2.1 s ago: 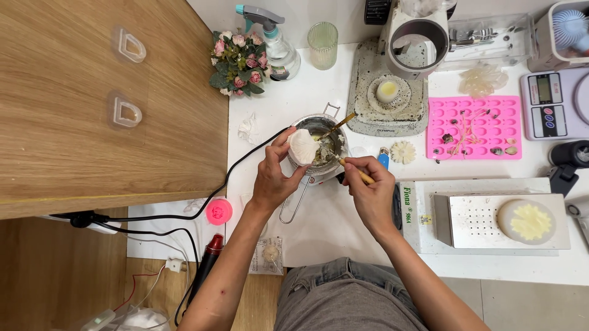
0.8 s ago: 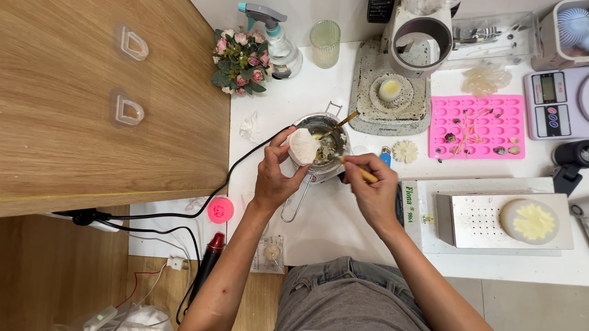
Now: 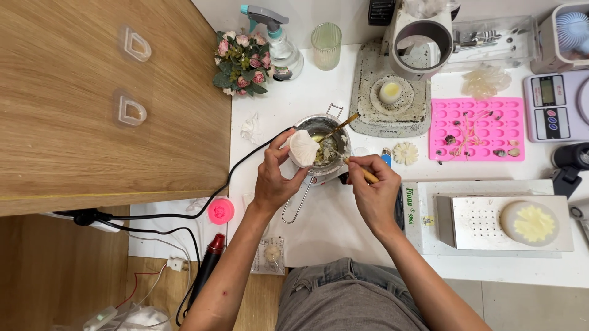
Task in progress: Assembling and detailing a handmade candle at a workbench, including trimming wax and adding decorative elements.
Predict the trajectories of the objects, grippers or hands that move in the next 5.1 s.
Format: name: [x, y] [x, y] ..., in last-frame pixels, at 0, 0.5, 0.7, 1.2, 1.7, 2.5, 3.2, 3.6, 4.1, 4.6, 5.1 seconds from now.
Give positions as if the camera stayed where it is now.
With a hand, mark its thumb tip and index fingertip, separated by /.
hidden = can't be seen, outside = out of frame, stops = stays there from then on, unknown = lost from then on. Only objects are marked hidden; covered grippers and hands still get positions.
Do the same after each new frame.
wooden-handled awl: [357, 168] [354, 169] [350, 169] [357, 171] [357, 177] [354, 147] [356, 151] [347, 153] stops
left hand: [311, 164]/[287, 151] [310, 163]/[286, 150] [309, 163]/[286, 149] [308, 162]/[284, 146] [308, 159]/[282, 143] [285, 142]/[310, 141] [282, 139]/[307, 140] stops
right hand: [351, 163]/[347, 162] [347, 164]/[344, 162] [345, 166]/[342, 163] [350, 167]/[347, 166] [350, 175]/[346, 173] [350, 145]/[345, 144] [348, 150]/[344, 147] [344, 152]/[340, 150] [345, 154]/[341, 150] [343, 156]/[339, 152] [340, 155]/[337, 151]

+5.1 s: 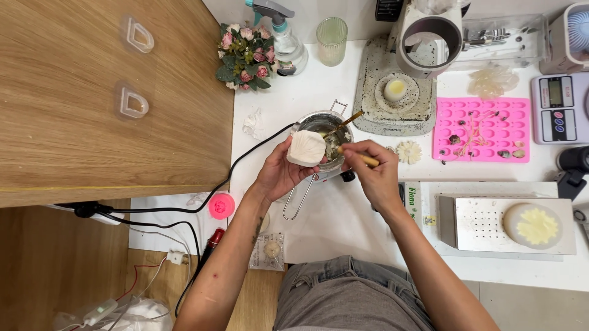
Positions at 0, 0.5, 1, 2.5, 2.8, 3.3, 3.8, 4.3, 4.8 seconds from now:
wooden-handled awl: [352, 154] [362, 162] [363, 159] [351, 159] [355, 158] [352, 159] [357, 159] [366, 150] [367, 162]
left hand: [288, 134]/[317, 137] [289, 139]/[310, 131] [295, 146]/[307, 133] [295, 147]/[305, 134] [288, 140]/[309, 132] [289, 138]/[314, 139] [287, 139]/[311, 138] [292, 140]/[310, 133] [304, 139]/[301, 130]
right hand: [348, 153]/[345, 149] [359, 159]/[356, 158] [358, 157]/[356, 155] [351, 156]/[347, 154] [353, 156]/[350, 153] [352, 156]/[347, 152] [353, 156]/[349, 153] [366, 149]/[362, 144] [364, 160]/[360, 158]

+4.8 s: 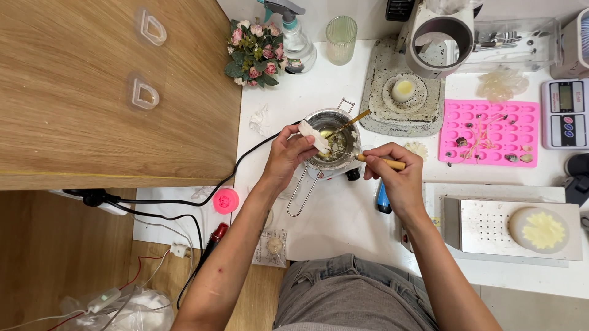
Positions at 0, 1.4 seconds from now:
left hand: [310, 137]/[307, 127] [307, 128]/[320, 127]

